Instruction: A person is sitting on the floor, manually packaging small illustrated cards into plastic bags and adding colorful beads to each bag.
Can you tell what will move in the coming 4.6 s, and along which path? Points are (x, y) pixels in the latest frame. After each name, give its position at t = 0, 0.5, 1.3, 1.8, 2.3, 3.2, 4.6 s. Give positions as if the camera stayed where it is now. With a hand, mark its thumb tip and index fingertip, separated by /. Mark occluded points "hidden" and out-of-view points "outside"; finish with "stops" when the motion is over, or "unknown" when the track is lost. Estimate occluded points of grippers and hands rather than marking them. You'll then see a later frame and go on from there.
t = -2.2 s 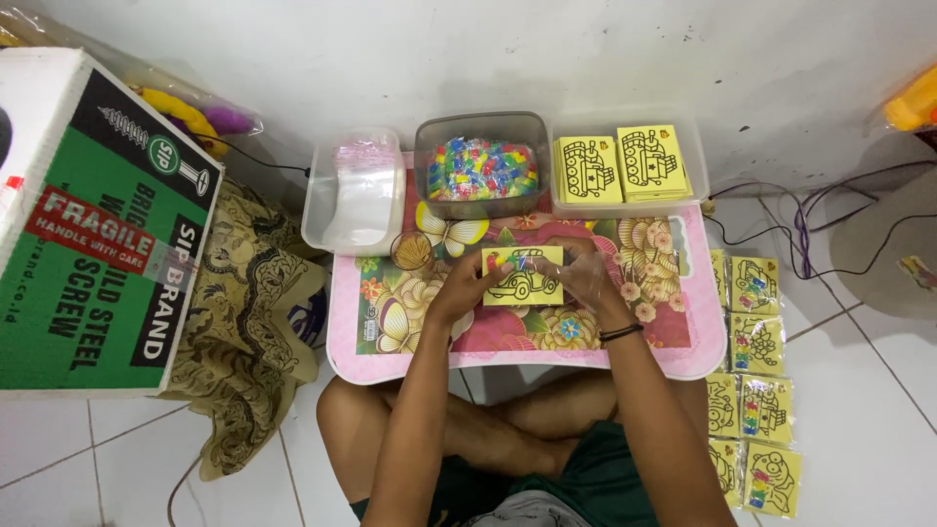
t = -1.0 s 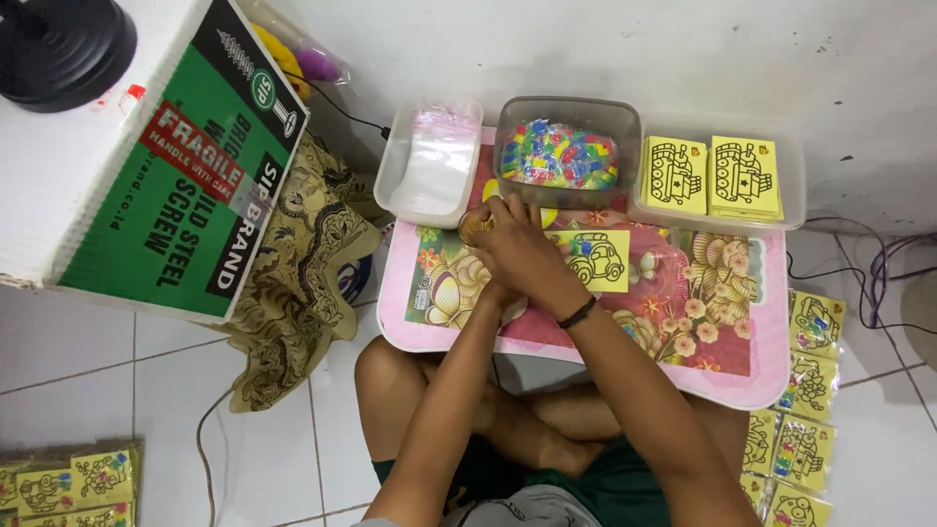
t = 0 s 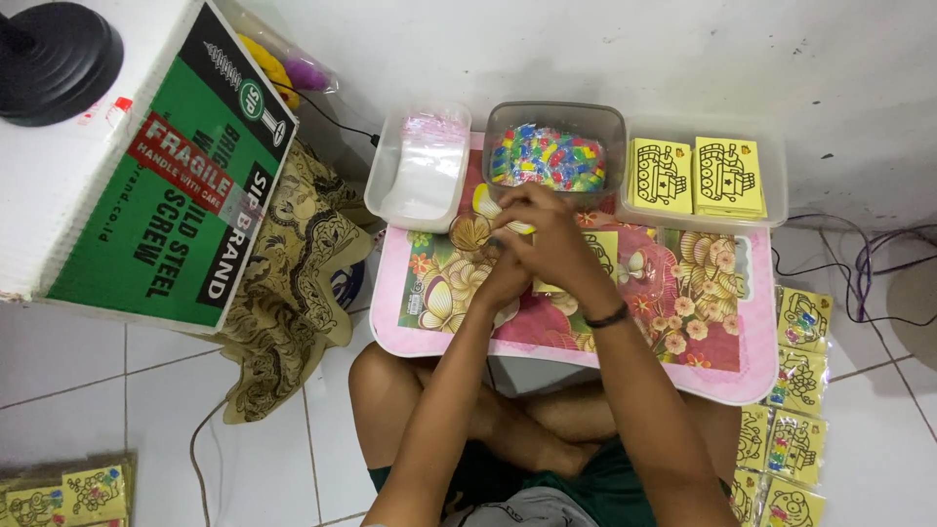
yellow car card in clear bag with beads: (591, 258) (570, 256) (575, 258) (569, 259) (568, 257) (595, 275) (598, 274)
thin wooden toothpick: (495, 227) (721, 251) (635, 243) hidden hidden hidden hidden
left hand: (547, 256)/(553, 245) (550, 251)/(554, 242) (547, 246)/(550, 246) (544, 245)/(550, 242) (541, 245)/(549, 240) (557, 247)/(560, 223) (568, 250)/(563, 248)
right hand: (497, 237)/(497, 235) (721, 248)/(726, 249) (617, 255)/(623, 248) (587, 274)/(589, 259) (586, 264)/(580, 256) (612, 251)/(656, 194) (615, 267)/(636, 240)

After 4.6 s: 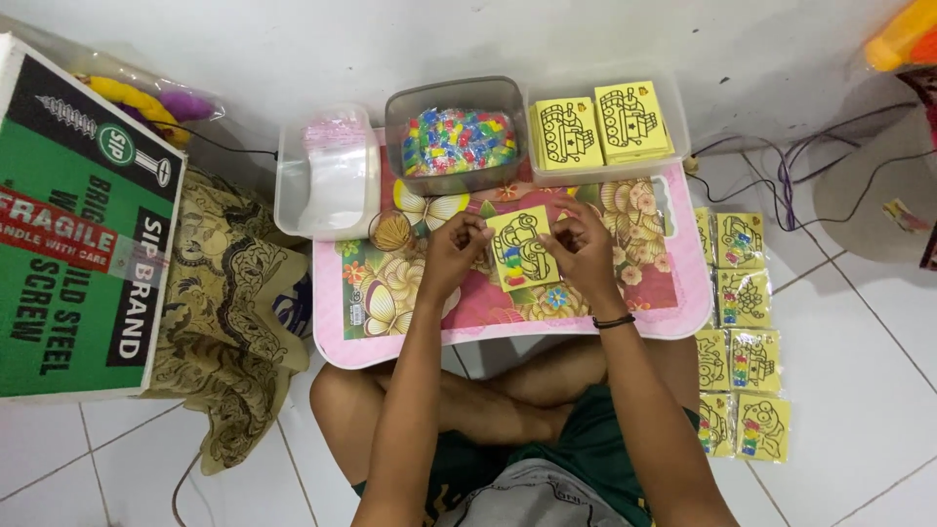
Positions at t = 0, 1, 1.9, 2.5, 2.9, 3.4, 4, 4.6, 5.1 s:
yellow car card in clear bag with beads: (521, 249) (780, 416) (715, 411) (721, 423) stops
clear plastic bag: hidden hidden hidden hidden hidden hidden (335, 179) (336, 187) (481, 203)
left hand: (491, 231)/(487, 230) (478, 223)/(488, 228) (480, 222)/(487, 227) (481, 221)/(489, 227) (480, 225)/(486, 229) (492, 233)/(495, 232) (488, 241)/(493, 235) (488, 248)/(495, 241) (459, 241)/(470, 196)
right hand: (540, 237)/(554, 207) (785, 408)/(795, 394) (687, 400)/(704, 395) (749, 392)/(748, 384) (740, 278)/(738, 271) (417, 169)/(410, 157) (323, 236)/(364, 230) (314, 206)/(341, 206) (493, 193)/(503, 190)

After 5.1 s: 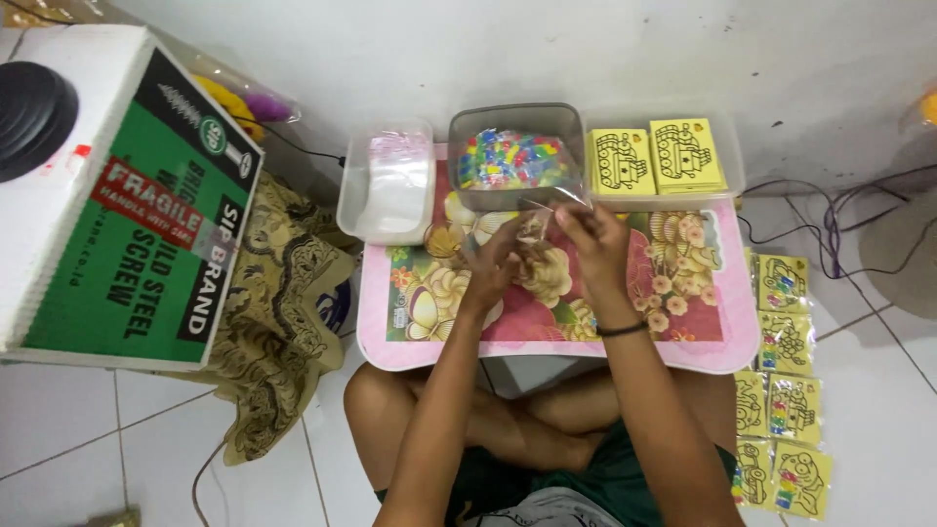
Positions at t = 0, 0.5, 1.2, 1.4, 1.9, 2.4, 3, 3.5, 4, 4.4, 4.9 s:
yellow tank picture card: (621, 162) (621, 162) (621, 162) (621, 162) (621, 162) (621, 162) (622, 160) (622, 160) (651, 139) (593, 210) (591, 236)
clear plastic bag: (539, 222) (551, 276) (557, 269) (557, 267) (556, 269) (552, 267) (552, 267) (554, 269) (551, 268) (551, 272) (554, 279)
left hand: (518, 256)/(528, 214) (537, 263)/(522, 282) (553, 267)/(549, 273) (553, 262)/(547, 269) (553, 258)/(546, 268) (553, 255)/(546, 266) (552, 253)/(546, 265) (552, 253)/(545, 267) (550, 254)/(545, 266) (549, 260)/(543, 271) (547, 263)/(543, 281)
right hand: (556, 214)/(564, 212) (612, 262)/(579, 258) (570, 259)/(579, 252) (579, 259)/(595, 217) (616, 225)/(614, 222) (633, 192)/(624, 153) (637, 192)/(627, 164) (632, 195)/(628, 166) (688, 129)/(684, 124) (643, 197)/(632, 198) (630, 214)/(617, 213)

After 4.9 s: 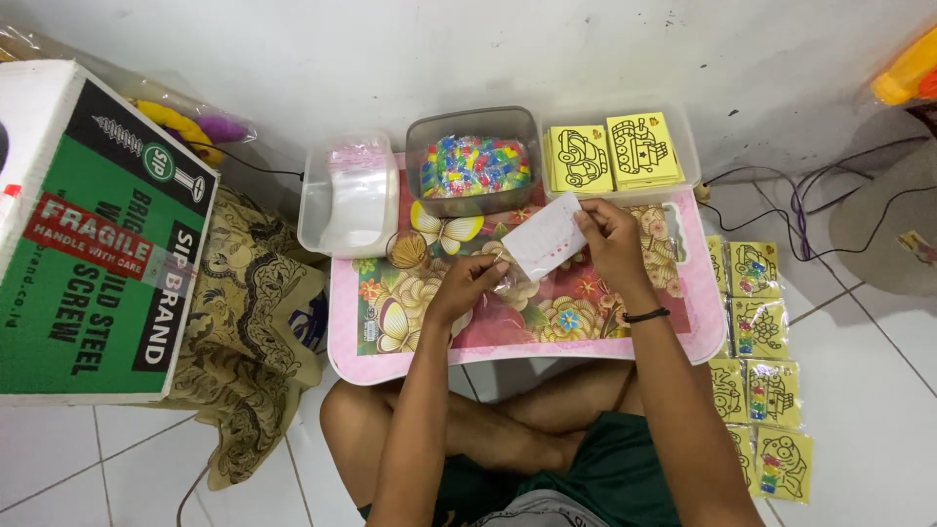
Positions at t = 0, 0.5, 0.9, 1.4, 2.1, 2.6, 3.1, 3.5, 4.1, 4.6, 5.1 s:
yellow tank picture card: (546, 237) (554, 238) (541, 259) (557, 250) (556, 264) (549, 245) (516, 245) (506, 248) (499, 245) stops
clear plastic bag: (514, 283) (517, 285) (516, 289) (519, 281) (502, 245) (523, 251) (529, 243) (524, 247) stops
left hand: (503, 268)/(502, 286) (511, 270)/(506, 289) (508, 276)/(502, 292) (492, 261)/(519, 258) (504, 268)/(485, 211) (507, 268)/(503, 239) (503, 267)/(499, 240) (488, 252)/(495, 239) (478, 248)/(489, 234) stops
right hand: (580, 214)/(568, 214) (584, 212)/(573, 210) (553, 243)/(555, 236) (567, 252)/(563, 214) (609, 289)/(570, 267) (565, 247)/(574, 230) (556, 241)/(563, 232) (548, 243)/(550, 232) (607, 211)/(604, 208) (590, 526)/outside (414, 358)/(413, 347)

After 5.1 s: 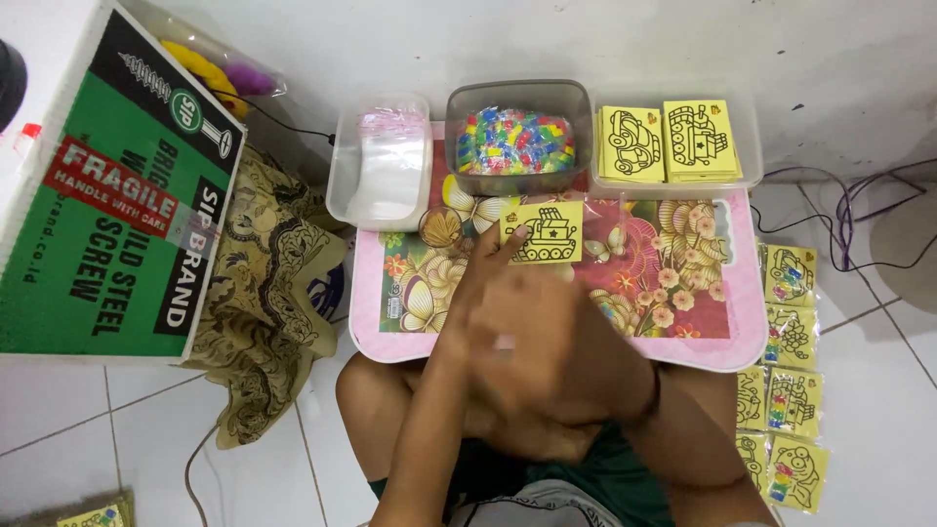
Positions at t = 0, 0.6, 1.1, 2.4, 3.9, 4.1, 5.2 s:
small packet of colorful beads: hidden (497, 144) (493, 147) (561, 245) (650, 217) (649, 239) (617, 245)
left hand: (521, 234)/(527, 228) (521, 235)/(530, 218) (521, 236)/(531, 222) (532, 235)/(517, 201) (540, 256)/(538, 250) stops
right hand: (471, 356)/(472, 344) (506, 155)/(506, 151) (501, 151)/(500, 144) (561, 244)/(573, 219) (665, 228)/(669, 212) (652, 243)/(652, 230) (623, 246)/(621, 232)

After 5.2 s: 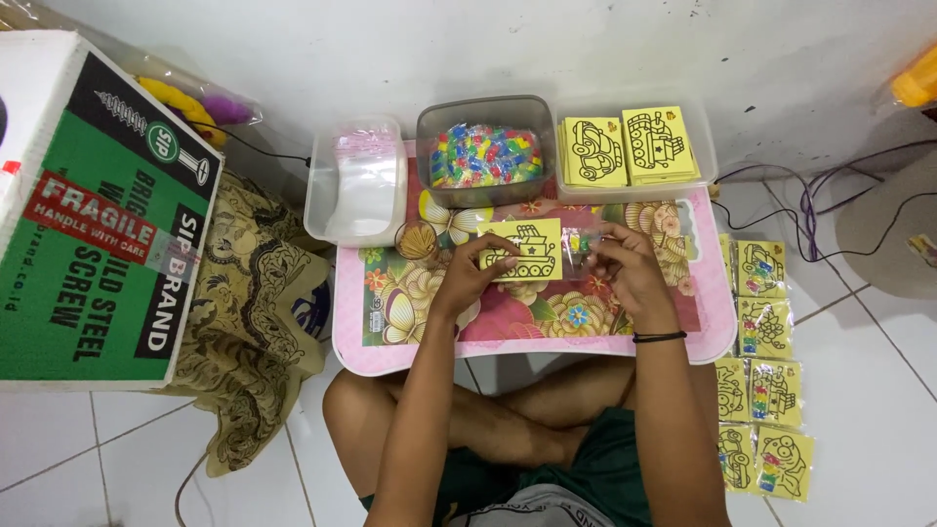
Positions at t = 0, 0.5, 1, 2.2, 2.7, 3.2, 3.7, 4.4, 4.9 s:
small packet of colorful beads: (590, 244) (595, 243) (602, 242) (519, 240) (514, 240) (504, 233) (516, 230) (512, 225) hidden
left hand: (515, 258)/(516, 249) (515, 257)/(516, 248) (516, 258)/(519, 248) (504, 244)/(506, 223) (506, 247)/(510, 226) (498, 238)/(501, 220) (478, 234)/(471, 211) (487, 241)/(484, 216) (492, 249)/(491, 225)
right hand: (596, 245)/(593, 232) (593, 244)/(591, 233) (604, 248)/(598, 236) (533, 249)/(539, 240) (527, 238)/(539, 232) (604, 171)/(599, 169) (428, 255)/(431, 245) (438, 249)/(431, 247) (439, 226)/(435, 222)

